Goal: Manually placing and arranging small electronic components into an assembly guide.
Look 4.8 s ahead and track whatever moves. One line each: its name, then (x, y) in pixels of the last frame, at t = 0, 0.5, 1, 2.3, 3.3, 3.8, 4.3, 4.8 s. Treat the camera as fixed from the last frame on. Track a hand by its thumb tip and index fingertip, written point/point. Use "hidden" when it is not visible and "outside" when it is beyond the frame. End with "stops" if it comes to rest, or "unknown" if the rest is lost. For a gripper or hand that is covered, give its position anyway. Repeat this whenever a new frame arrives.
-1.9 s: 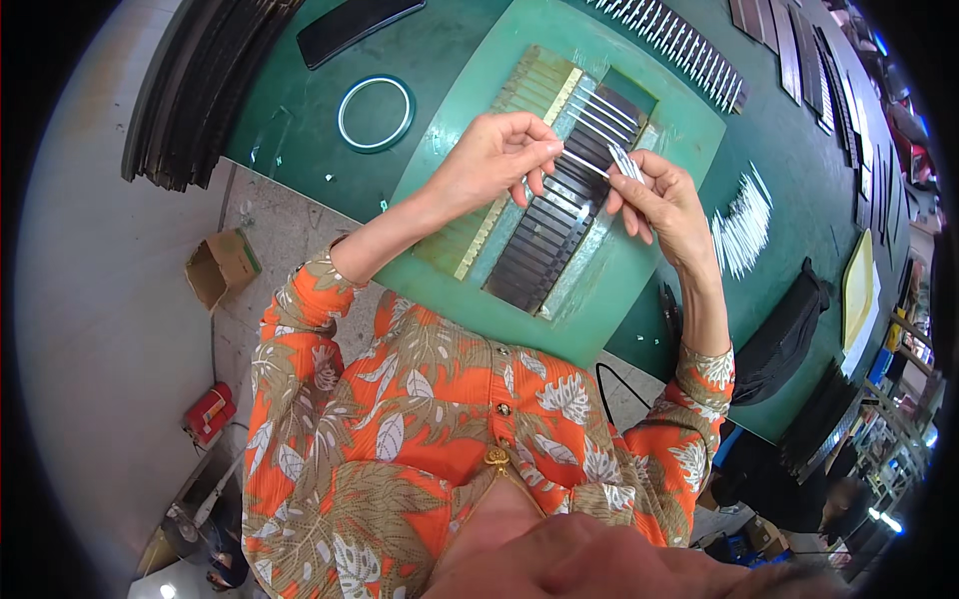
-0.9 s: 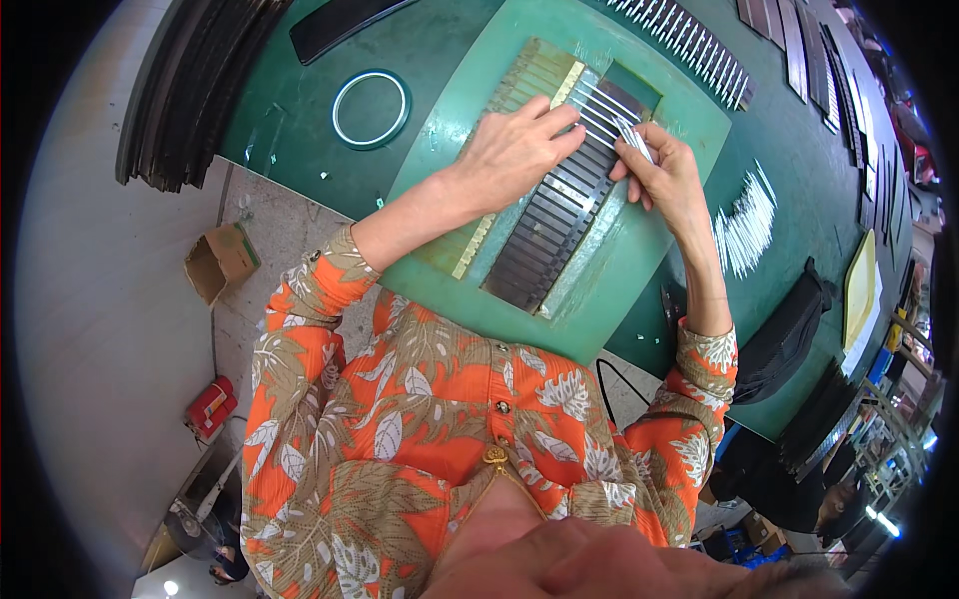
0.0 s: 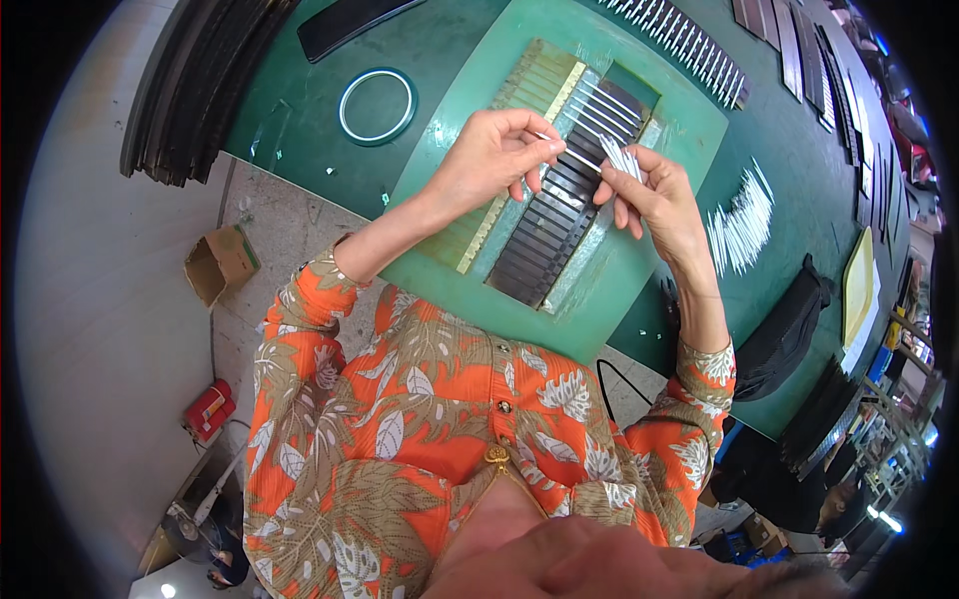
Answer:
bunch of thin white strips: (622, 160) (629, 147) (622, 144) (612, 164) (616, 155) (586, 191) (601, 167) (606, 160)
left hand: (560, 147)/(558, 149) (536, 130)/(542, 123) (533, 148)/(554, 134) (543, 153)/(539, 154) (531, 165)/(553, 151) (564, 190)/(561, 195) (536, 160)/(535, 160) (521, 157)/(531, 147)
right hand: (607, 165)/(604, 172) (612, 149)/(611, 161) (605, 145)/(605, 158) (596, 172)/(595, 177) (604, 163)/(604, 172) (579, 209)/(577, 210) (591, 178)/(587, 182) (594, 166)/(589, 170)

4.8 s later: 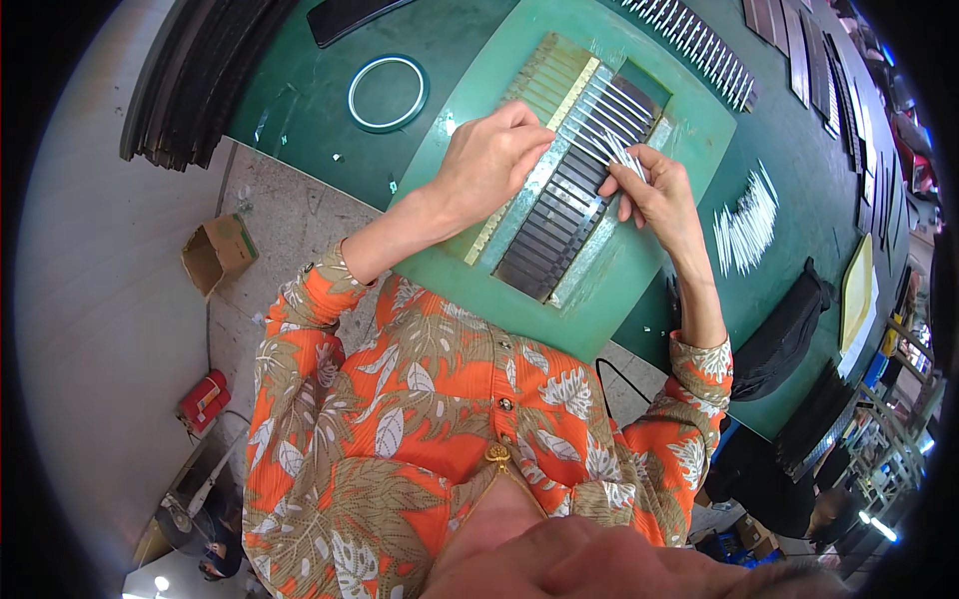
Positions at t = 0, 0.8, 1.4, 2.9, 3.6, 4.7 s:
bunch of thin white strips: (625, 157) (609, 195) (611, 179) (571, 238) (586, 214) (566, 242)
left hand: (539, 149)/(549, 140) (575, 191)/(577, 186) (524, 169)/(524, 160) (492, 225)/(494, 220) (494, 225)/(516, 210) (474, 226)/(473, 214)
right hand: (613, 162)/(607, 167) (603, 204)/(600, 205) (595, 187)/(593, 191) (553, 246)/(552, 249) (567, 217)/(568, 223) (547, 246)/(546, 251)

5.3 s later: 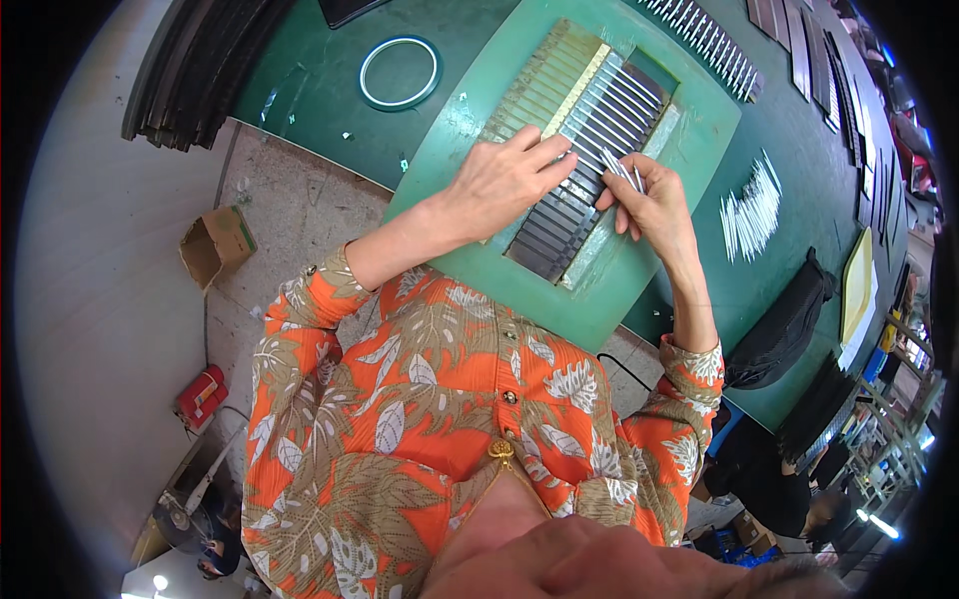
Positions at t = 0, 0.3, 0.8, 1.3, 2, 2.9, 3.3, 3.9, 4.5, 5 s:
bunch of thin white strips: (622, 171) (615, 192) (566, 244) (541, 264) (555, 262) (525, 280) (542, 256) (544, 254) (508, 301) (539, 272)
left hand: (538, 177)/(566, 159) (555, 190)/(568, 169) (498, 233)/(500, 234) (452, 256)/(455, 243) (483, 266)/(498, 250) (465, 273)/(470, 268) (461, 253)/(466, 239) (475, 271)/(493, 250) (470, 289)/(475, 283) (458, 258)/(462, 245)
right hand: (607, 174)/(607, 180) (602, 198)/(606, 195) (551, 251)/(550, 258) (523, 264)/(524, 269) (545, 278)/(545, 245) (516, 291)/(515, 290) (528, 264)/(528, 265) (535, 262)/(536, 268) (505, 304)/(506, 302) (522, 273)/(520, 272)

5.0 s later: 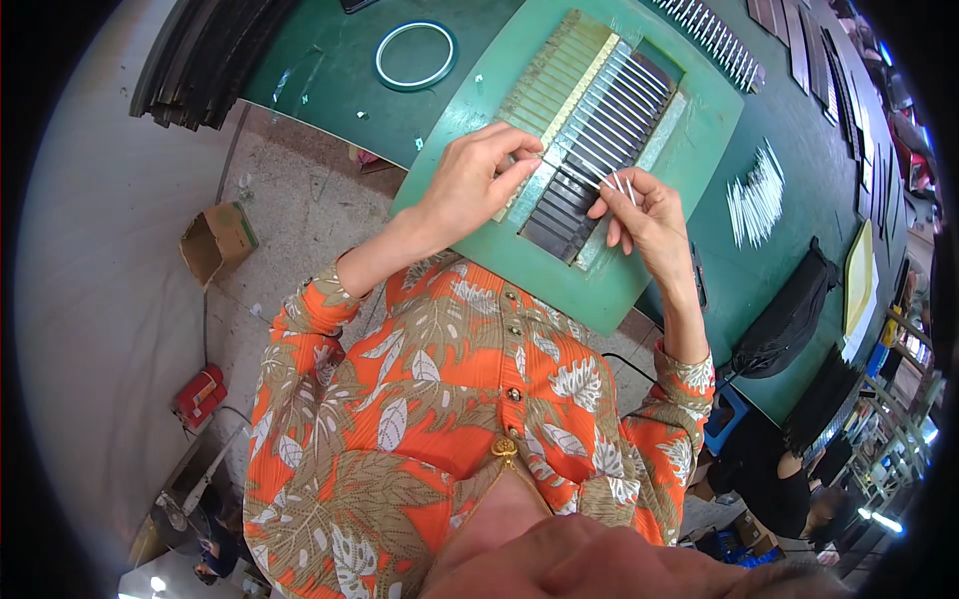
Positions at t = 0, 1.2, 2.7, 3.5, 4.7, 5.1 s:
bunch of thin white strips: (620, 186) (612, 198) (610, 190) (587, 225) (599, 191) (580, 214)
left hand: (537, 164)/(540, 153) (556, 190)/(564, 170) (531, 192)/(550, 172) (547, 209)/(542, 214) (519, 197)/(557, 178) (549, 209)/(556, 189)
right hand: (603, 186)/(597, 189) (602, 200)/(600, 206) (595, 188)/(594, 193) (583, 229)/(575, 225) (594, 194)/(591, 197) (580, 217)/(583, 180)

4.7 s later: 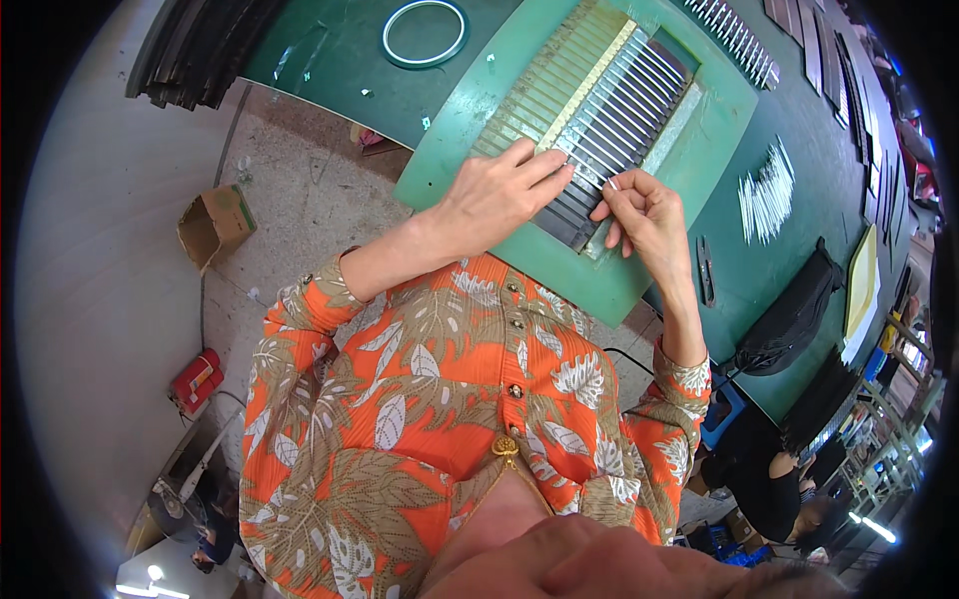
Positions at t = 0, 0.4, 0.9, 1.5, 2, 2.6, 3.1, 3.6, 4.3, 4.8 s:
bunch of thin white strips: (611, 184) (592, 208) (572, 205) (575, 174) hidden hidden hidden hidden hidden hidden
bunch of thin white strips: hidden hidden hidden hidden hidden (808, 214) (808, 208) (779, 184) (631, 196) (623, 217)
left hand: (529, 189)/(569, 170) (560, 201)/(568, 181) (541, 191)/(537, 197) (534, 169)/(542, 155) (534, 188)/(568, 169) (626, 185)/(669, 168) (646, 181)/(693, 168) (571, 159)/(608, 137) (612, 206)/(606, 200) (589, 213)/(584, 215)
right hand: (606, 188)/(602, 191) (593, 211)/(595, 173) (599, 215)/(594, 217) (606, 191)/(600, 196) (604, 186)/(606, 193) (745, 202)/(748, 203) (800, 220)/(810, 212) (772, 206)/(776, 195) (626, 215)/(617, 210) (604, 233)/(603, 237)

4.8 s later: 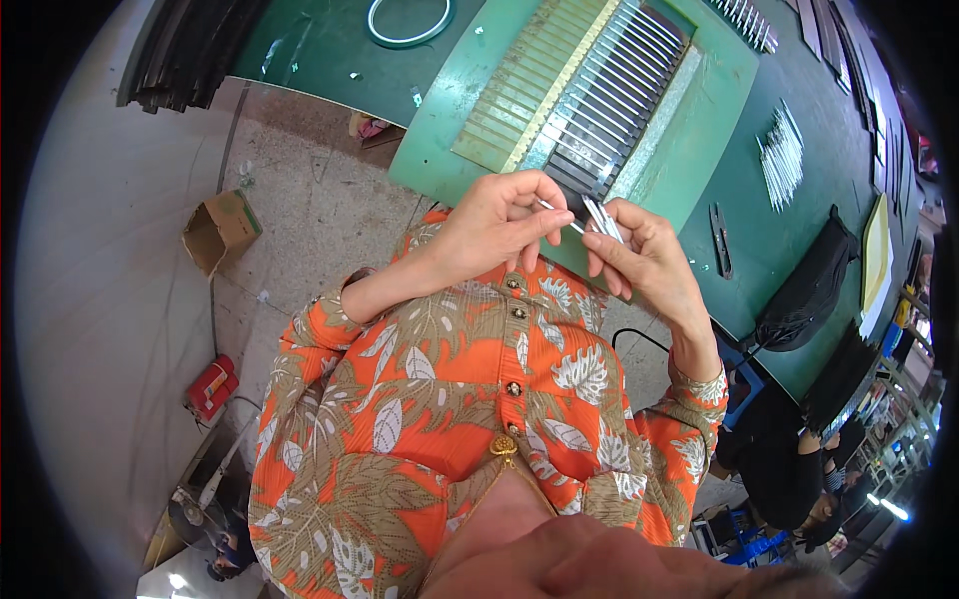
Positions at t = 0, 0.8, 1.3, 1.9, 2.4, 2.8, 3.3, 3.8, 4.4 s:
bunch of thin white strips: (604, 222) (613, 174) (612, 170) (610, 171) (565, 204) (589, 201) (598, 178) (599, 175) (590, 189)
left hand: (567, 216)/(563, 219) (513, 154)/(514, 139) (512, 161)/(522, 143) (523, 177)/(545, 151) (561, 209)/(558, 207) (519, 175)/(515, 183) (511, 164)/(512, 150) (514, 173)/(530, 154) (533, 186)/(547, 159)
right hand: (587, 237)/(586, 240) (596, 173)/(596, 186) (596, 170)/(596, 183) (603, 183)/(602, 165) (566, 220)/(561, 202) (583, 210)/(581, 216) (593, 183)/(591, 191) (593, 180)/(589, 187) (593, 201)/(594, 207)

